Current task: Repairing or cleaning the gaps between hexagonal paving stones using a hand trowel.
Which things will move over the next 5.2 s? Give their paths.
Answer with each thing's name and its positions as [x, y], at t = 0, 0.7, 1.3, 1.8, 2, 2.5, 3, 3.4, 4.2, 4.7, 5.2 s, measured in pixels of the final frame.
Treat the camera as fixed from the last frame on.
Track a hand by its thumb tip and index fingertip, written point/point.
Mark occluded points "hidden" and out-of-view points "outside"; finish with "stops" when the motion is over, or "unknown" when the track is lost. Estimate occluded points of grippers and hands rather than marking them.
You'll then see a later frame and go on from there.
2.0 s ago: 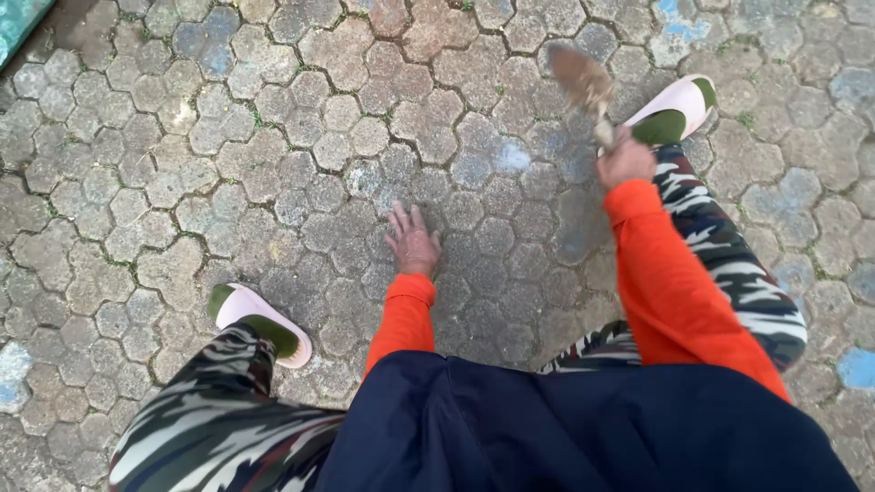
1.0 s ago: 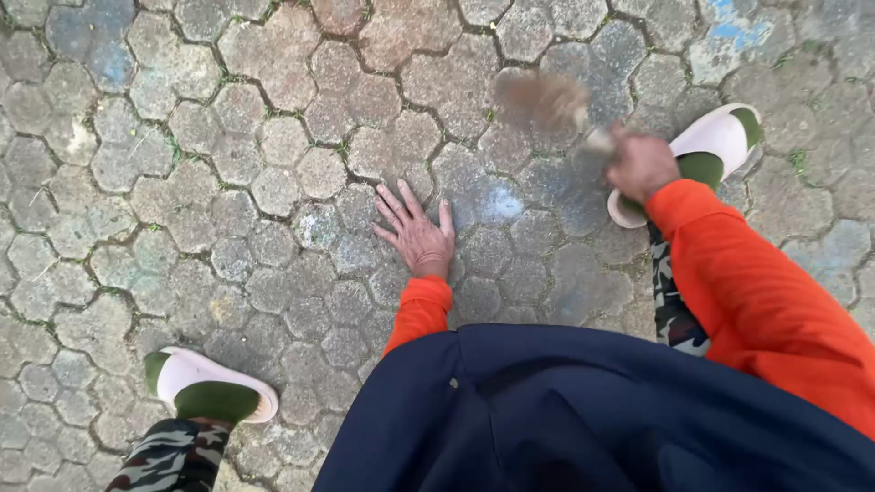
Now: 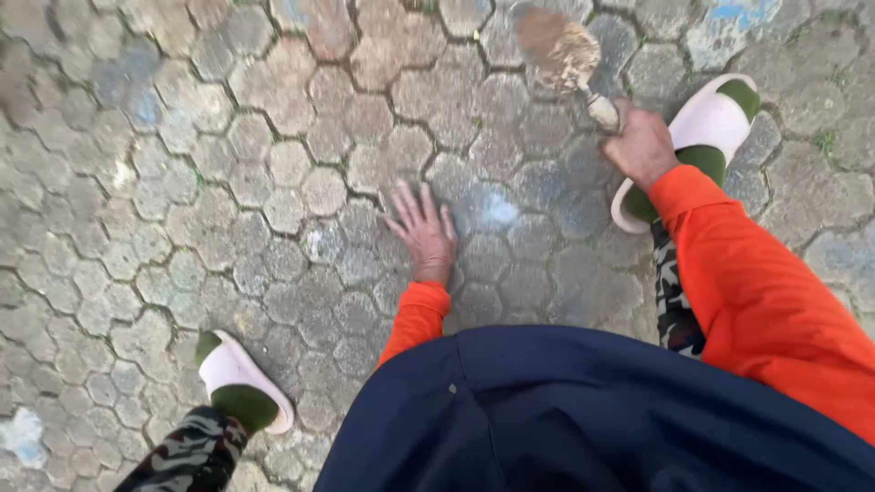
rusty hand trowel: [569, 60] [573, 62] [564, 72] [570, 54] [570, 48] [569, 48] [576, 35] [577, 34] [582, 33] stops
left hand: [441, 200]/[409, 176] [522, 163]/[526, 157] [516, 167]/[523, 161] [483, 172]/[476, 165] [515, 168]/[513, 154] [514, 162]/[518, 153] [522, 198]/[515, 200] [526, 168]/[521, 161] [542, 157]/[544, 146] [556, 169]/[542, 156] [543, 163]/[545, 156]
right hand: [609, 134]/[607, 107] [610, 146]/[617, 117] [613, 151]/[618, 124] [614, 142]/[613, 115] [614, 138]/[618, 110] [617, 133]/[622, 101] [615, 130]/[621, 95] [606, 132]/[621, 99] [619, 126]/[625, 95] stops

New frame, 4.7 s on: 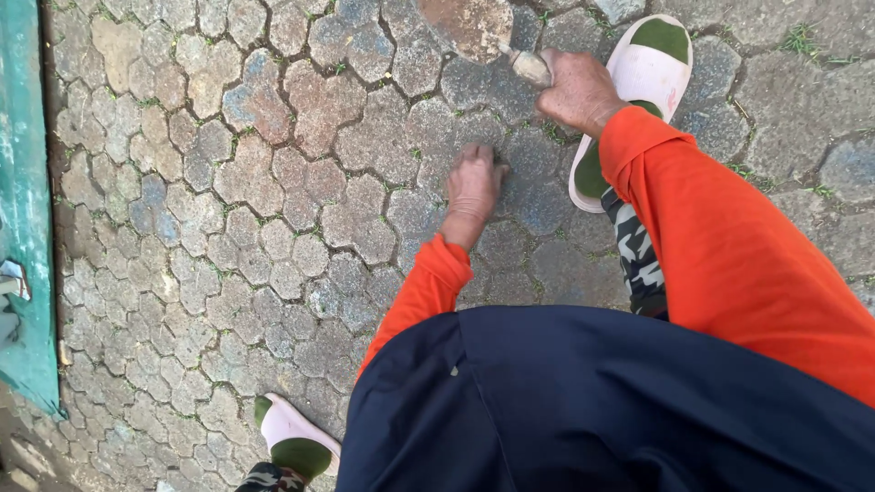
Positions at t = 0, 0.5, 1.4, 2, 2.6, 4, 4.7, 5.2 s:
rusty hand trowel: [477, 26] [477, 29] [471, 52] [467, 67] [463, 71] [460, 73] [403, 132] [427, 105]
left hand: [507, 168]/[490, 159] [495, 165]/[495, 157] [415, 154]/[419, 142] [425, 163]/[423, 147] [450, 179]/[453, 173] [372, 187]/[363, 179] [409, 199]/[401, 189] [425, 188]/[418, 172]
right hand: [546, 105]/[547, 74] [552, 104]/[552, 72] [544, 122]/[543, 89] [543, 122]/[541, 97] [537, 125]/[532, 101] [533, 130]/[531, 103] [474, 181]/[471, 161] [487, 157]/[486, 131]

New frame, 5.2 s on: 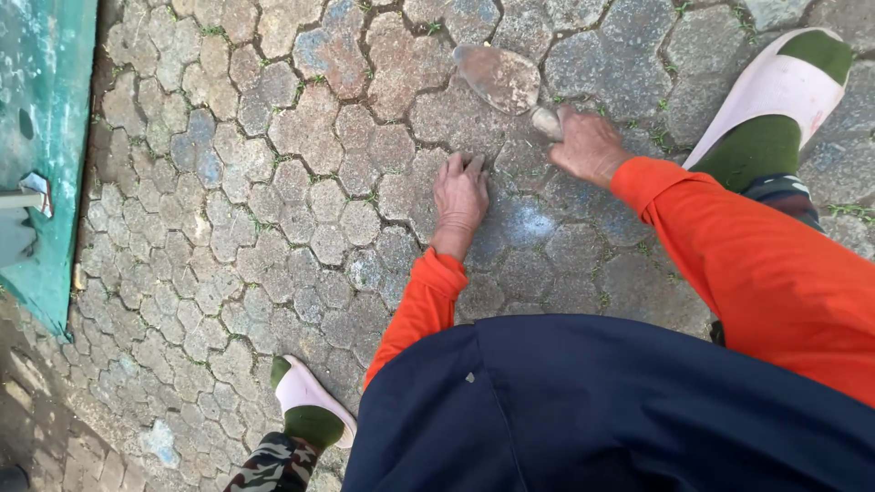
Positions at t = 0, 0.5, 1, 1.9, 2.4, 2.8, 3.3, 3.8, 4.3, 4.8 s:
rusty hand trowel: [507, 83] [514, 79] [513, 78] [509, 80] [512, 83] [511, 82] [519, 81] [401, 187] [406, 190] [408, 162]
left hand: [486, 173]/[481, 154] [478, 205]/[477, 191] [474, 172]/[476, 166] [458, 169]/[460, 163] [464, 184]/[454, 183] [459, 175]/[459, 160] [386, 251]/[350, 255] [385, 261]/[347, 270] [379, 255]/[341, 261] [385, 254]/[347, 257]
right hand: [561, 151]/[563, 123] [559, 154]/[573, 131] [564, 151]/[575, 124] [560, 152]/[573, 126] [565, 152]/[573, 125] [564, 154]/[576, 126] [562, 151]/[578, 116] [452, 229]/[459, 199] [434, 209]/[453, 203] [447, 211]/[463, 188]

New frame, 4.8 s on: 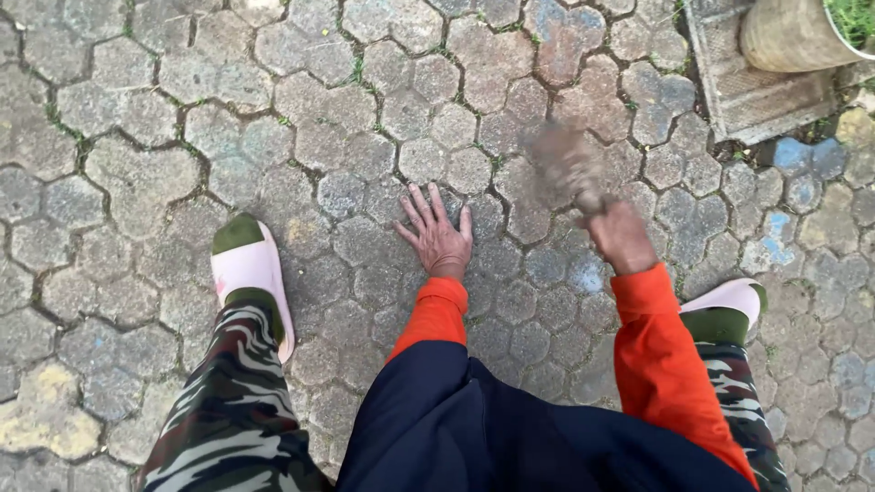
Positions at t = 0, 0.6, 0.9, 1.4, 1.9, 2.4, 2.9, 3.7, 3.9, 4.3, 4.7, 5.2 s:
rusty hand trowel: [569, 167] [568, 160] [563, 145] [496, 179] [487, 184] [531, 165] [514, 162] [525, 118] [506, 161] [528, 147] [569, 89] [525, 143]
right hand: [573, 223]/[586, 216] [579, 212]/[587, 205] [572, 208]/[577, 198] [540, 229]/[543, 206] [487, 248]/[499, 237] [510, 209]/[498, 213] [512, 202]/[501, 208] [524, 190]/[524, 180] [549, 212]/[544, 199] [573, 182]/[582, 196] [592, 160]/[591, 153] [584, 178]/[586, 189]

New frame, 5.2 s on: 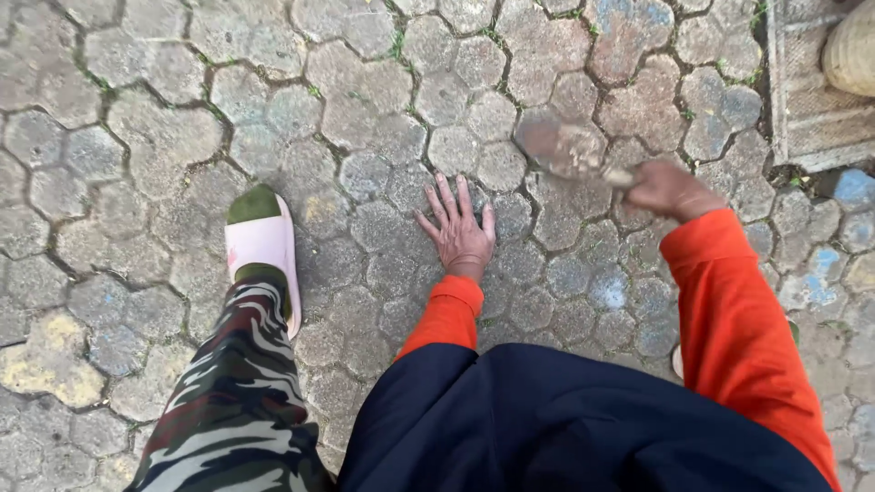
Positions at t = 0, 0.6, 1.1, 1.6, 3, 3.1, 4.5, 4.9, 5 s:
rusty hand trowel: [569, 150] [572, 151] [571, 128] [625, 76] [556, 125] [590, 85] [546, 118] [528, 139] [603, 69]
right hand: [626, 197]/[627, 208] [618, 207]/[623, 198] [606, 182]/[615, 168] [643, 162]/[654, 145] [591, 173]/[604, 164] [612, 163]/[621, 137] [591, 168]/[598, 168] [591, 177]/[600, 179] [615, 141]/[633, 140]

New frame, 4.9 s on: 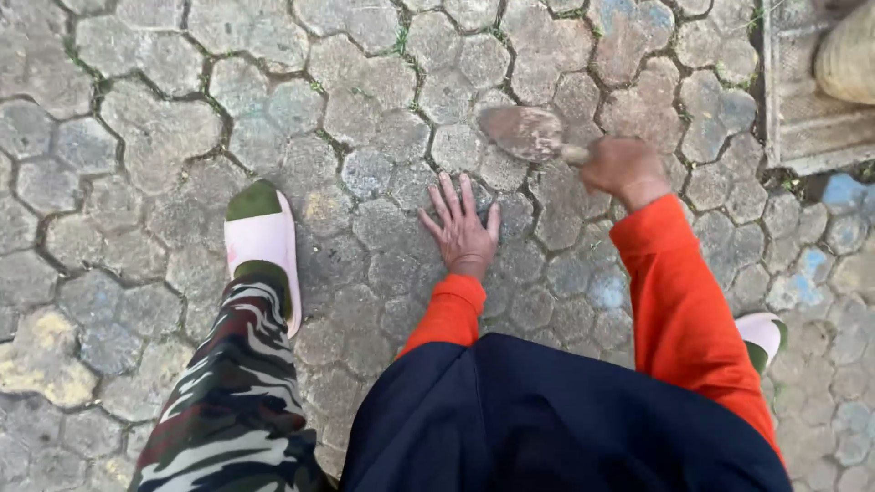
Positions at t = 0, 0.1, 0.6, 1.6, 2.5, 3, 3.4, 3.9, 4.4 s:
rusty hand trowel: [532, 135] [609, 67] [529, 137] [576, 77] [479, 88] [484, 40] [505, 45] [469, 70] [458, 97]
left hand: [497, 209]/[463, 176] [500, 209]/[465, 179] [497, 205]/[462, 173] [499, 212]/[464, 179] [396, 172]/[346, 145] stops
right hand: [594, 176]/[602, 178] [619, 140]/[637, 139] [591, 181]/[594, 167] [601, 137]/[619, 153] [500, 160]/[520, 131] [503, 124]/[510, 100] [525, 144]/[530, 137] [493, 116]/[505, 120] [485, 142]/[496, 136]

